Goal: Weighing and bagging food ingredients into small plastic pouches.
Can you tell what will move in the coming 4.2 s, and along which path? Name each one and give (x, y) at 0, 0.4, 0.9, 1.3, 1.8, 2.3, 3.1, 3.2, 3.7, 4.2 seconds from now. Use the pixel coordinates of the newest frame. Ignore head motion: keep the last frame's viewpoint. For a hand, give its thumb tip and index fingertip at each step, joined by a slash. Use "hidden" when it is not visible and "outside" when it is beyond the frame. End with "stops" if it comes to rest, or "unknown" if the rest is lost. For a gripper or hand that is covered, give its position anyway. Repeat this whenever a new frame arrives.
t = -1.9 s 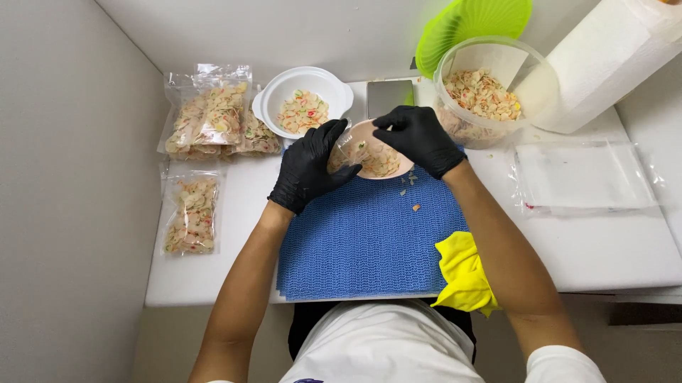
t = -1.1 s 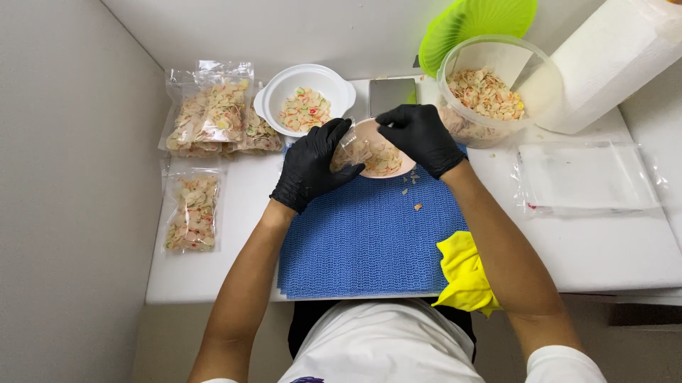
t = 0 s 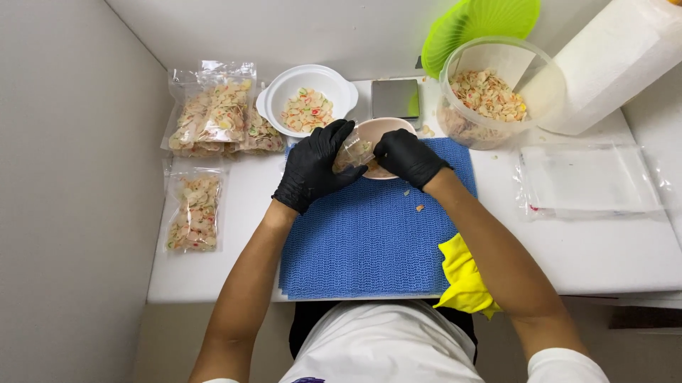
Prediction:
clear plastic zip pouch: (348, 154) (348, 155) (348, 155) (348, 154) (304, 155) (344, 153) stops
left hand: (360, 164)/(356, 121) (362, 164)/(356, 121) (361, 163)/(356, 121) (361, 163)/(355, 120) (295, 120)/(280, 93) (358, 167)/(348, 115) (357, 166)/(350, 122) stops
right hand: (377, 161)/(374, 159) (367, 132)/(370, 123) (388, 163)/(381, 155) (369, 136)/(368, 123) (375, 127)/(378, 123) (380, 155)/(376, 144) (381, 162)/(379, 160) (382, 154)/(382, 152) (368, 126)/(371, 123) (376, 155)/(373, 152)

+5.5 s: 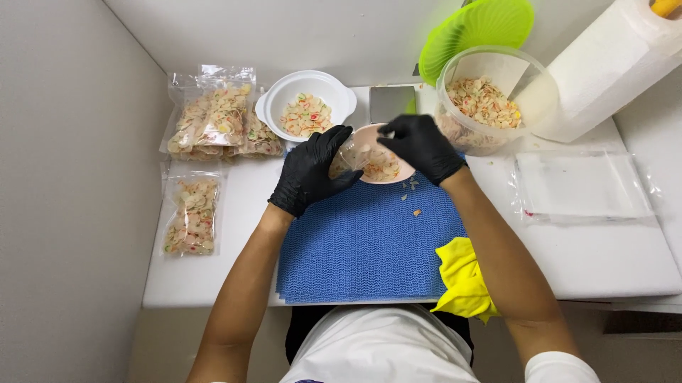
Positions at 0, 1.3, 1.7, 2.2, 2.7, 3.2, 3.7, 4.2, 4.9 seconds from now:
right hand: (378, 142)/(378, 133) (374, 145)/(371, 138) (372, 166)/(369, 152) (369, 170)/(369, 158) (381, 151)/(375, 148) (377, 148)/(374, 143) (375, 144)/(372, 137) (383, 173)/(376, 165) (373, 156)/(365, 150)

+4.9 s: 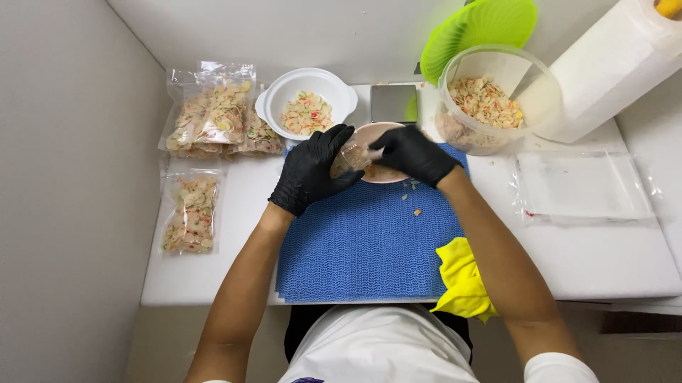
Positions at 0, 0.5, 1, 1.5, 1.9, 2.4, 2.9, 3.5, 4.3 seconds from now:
clear plastic zip pouch: (345, 159) (345, 159) (334, 151) (326, 152) (300, 155) (308, 159) (356, 140) (380, 137) (378, 136)
small pink bowl: (383, 152) (383, 152) (383, 152) (383, 152) (381, 148) (378, 150) (420, 38) (401, 34) (385, 52)
left hand: (357, 169)/(355, 127) (359, 170)/(355, 127) (353, 161)/(336, 115) (344, 159)/(320, 111) (271, 133)/(273, 97) (285, 144)/(265, 101) (367, 129)/(348, 79) (387, 113)/(386, 94) (379, 111)/(378, 89)
right hand: (374, 155)/(366, 148) (376, 141)/(378, 133) (381, 172)/(377, 165) (397, 125)/(404, 113) (401, 127)/(405, 124) (394, 129)/(399, 126) (462, 6)/(466, 12) outside (430, 53)/(427, 32)

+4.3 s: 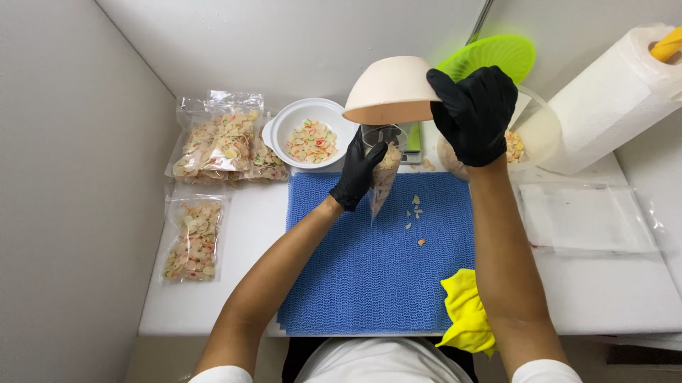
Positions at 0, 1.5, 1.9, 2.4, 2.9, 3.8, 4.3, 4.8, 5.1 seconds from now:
clear plastic zip pouch: (384, 166) (363, 183) (345, 205) (345, 206) (337, 203) (335, 205) (310, 187) (338, 183) (336, 182)
small pink bowl: (393, 91) (424, 74) (397, 120) stops
left hand: (385, 142)/(383, 121) (365, 190)/(364, 137) (358, 216)/(347, 171) (357, 212)/(348, 172) (332, 204)/(334, 165) (340, 205)/(335, 167) (328, 189)/(295, 147) (320, 152)/(317, 144) (318, 151)/(310, 146)
right hand: (437, 93)/(434, 74) (458, 66)/(467, 58) (424, 103)/(429, 98) (408, 108)/(426, 101) (371, 152)/(369, 154) (385, 166)/(376, 158) (325, 190)/(334, 174) (357, 153)/(359, 157) (353, 157)/(357, 154)

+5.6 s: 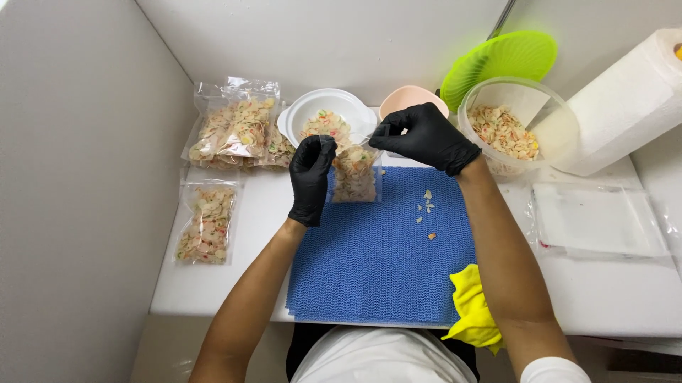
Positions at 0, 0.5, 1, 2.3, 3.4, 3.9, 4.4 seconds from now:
clear plastic zip pouch: (354, 170) (354, 168) (359, 175) (251, 231) (245, 225) stops
left hand: (334, 144)/(327, 137) (335, 142)/(330, 138) (351, 157)/(344, 150) (258, 253)/(210, 237) (411, 262)/(390, 185) (410, 132)/(479, 74) (411, 114)/(478, 55)
right hand: (373, 143)/(375, 138) (361, 150)/(368, 140) (354, 161)/(364, 155) (251, 195)/(256, 192) (387, 173)/(415, 151) (408, 139)/(390, 88) (424, 105)/(394, 62)

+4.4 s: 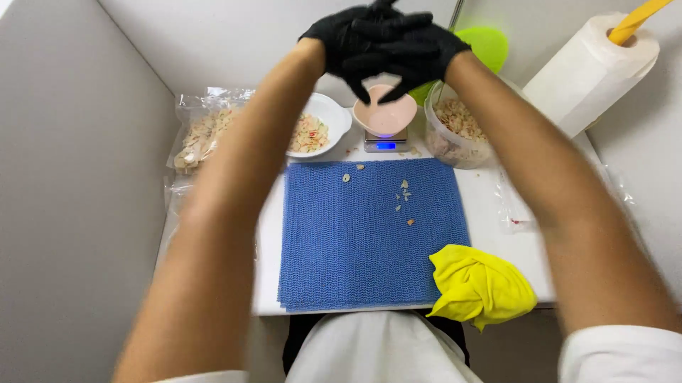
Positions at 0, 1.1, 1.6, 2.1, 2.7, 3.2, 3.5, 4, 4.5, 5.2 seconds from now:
handful of dried food flakes: hidden hidden (456, 117) (477, 88) (381, 79) (376, 114) stops
handful of dried food flakes: hidden hidden hidden hidden hidden hidden hidden hidden (459, 107) (423, 58)
left hand: (371, 106)/(424, 49) (448, 221)/(433, 216) (449, 222)/(432, 217) (447, 221)/(429, 218) stops
right hand: (382, 98)/(353, 61) (447, 133)/(440, 102) (443, 131)/(444, 113) (453, 110)/(462, 83) (369, 102)/(363, 76) (372, 92)/(374, 83) (446, 90)/(453, 83) (442, 130)/(439, 113) (443, 123)/(451, 100) (411, 77)/(412, 60)

